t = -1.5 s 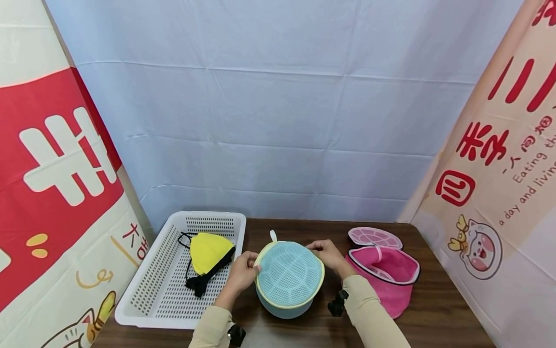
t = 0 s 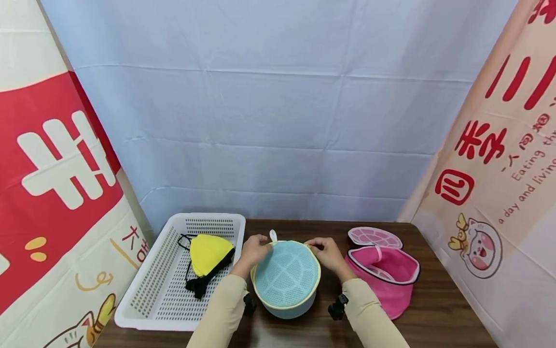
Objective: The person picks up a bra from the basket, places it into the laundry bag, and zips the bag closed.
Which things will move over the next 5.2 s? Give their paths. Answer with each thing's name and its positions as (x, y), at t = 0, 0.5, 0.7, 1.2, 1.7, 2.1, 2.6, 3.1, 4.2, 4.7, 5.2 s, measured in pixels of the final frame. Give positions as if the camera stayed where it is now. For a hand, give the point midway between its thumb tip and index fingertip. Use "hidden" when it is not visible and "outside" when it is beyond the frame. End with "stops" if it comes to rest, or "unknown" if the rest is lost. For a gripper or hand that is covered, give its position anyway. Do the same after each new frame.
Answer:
left hand: (276, 241) (284, 244) (278, 247) (279, 250) (273, 248) (270, 246) (269, 248) (259, 247) (264, 246) (267, 237) (274, 242)
right hand: (312, 246) (312, 246) (312, 245) (312, 245) (314, 249) (317, 250) (320, 251) (320, 253) (324, 256) (322, 254) (321, 252)

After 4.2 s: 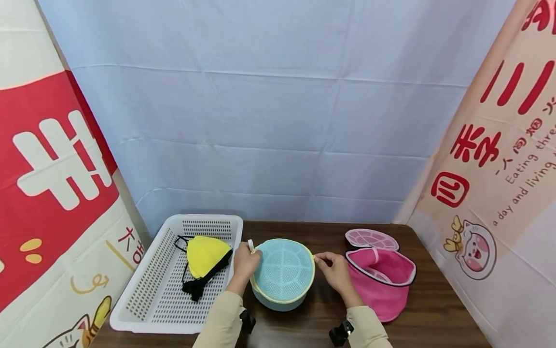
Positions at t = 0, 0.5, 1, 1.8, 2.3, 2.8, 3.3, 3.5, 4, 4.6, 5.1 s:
left hand: (262, 247) (265, 239) (272, 243) (272, 246) (271, 247) (270, 248) (266, 247) (264, 246) (264, 247) stops
right hand: (322, 257) (320, 255) (319, 254) (319, 253) (319, 254) (319, 254) (320, 256) (321, 257) (325, 259) (325, 264) (324, 268)

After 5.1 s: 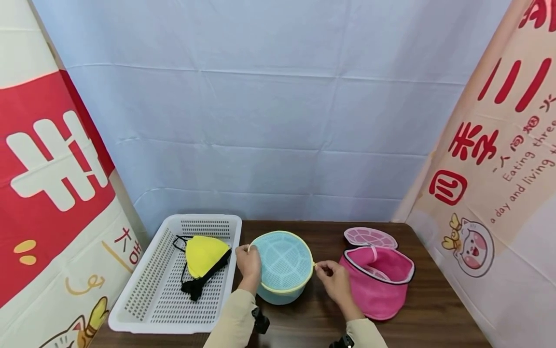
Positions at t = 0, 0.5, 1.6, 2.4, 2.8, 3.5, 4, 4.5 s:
left hand: (258, 246) (261, 242) (274, 234) (281, 233) (277, 233) (273, 242) (268, 245) (261, 246)
right hand: (323, 267) (325, 265) (322, 255) (321, 256) (320, 256) (322, 257) (323, 258) (322, 263)

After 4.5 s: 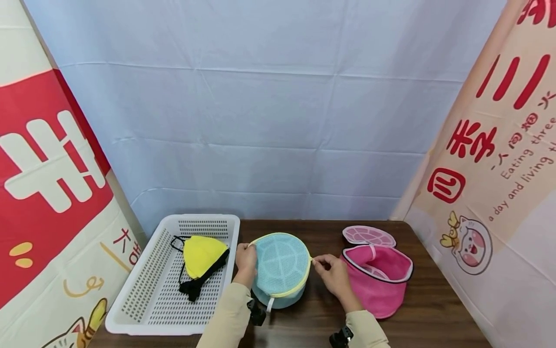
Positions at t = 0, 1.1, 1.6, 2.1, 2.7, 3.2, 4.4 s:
left hand: (259, 246) (262, 242) (273, 230) (280, 229) (282, 233) (279, 235) (265, 239)

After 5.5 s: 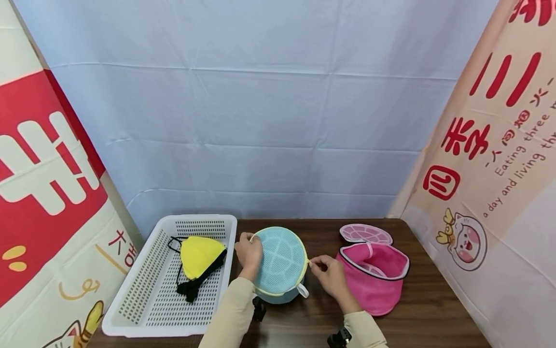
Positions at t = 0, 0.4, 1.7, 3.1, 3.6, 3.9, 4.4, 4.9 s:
left hand: (262, 237) (262, 239) (276, 228) (271, 234) (265, 237) (260, 238) stops

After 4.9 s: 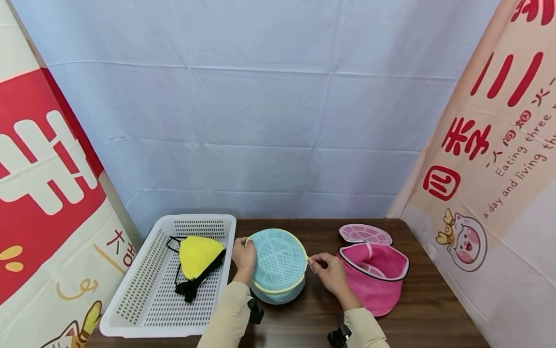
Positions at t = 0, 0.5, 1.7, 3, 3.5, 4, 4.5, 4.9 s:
left hand: (256, 240) (257, 239) (247, 246) (216, 246) (206, 246) (198, 248) (193, 252) (191, 257)
right hand: (317, 261) (320, 259) (336, 261) (370, 260) (383, 258) (391, 258) (398, 257) (406, 256)

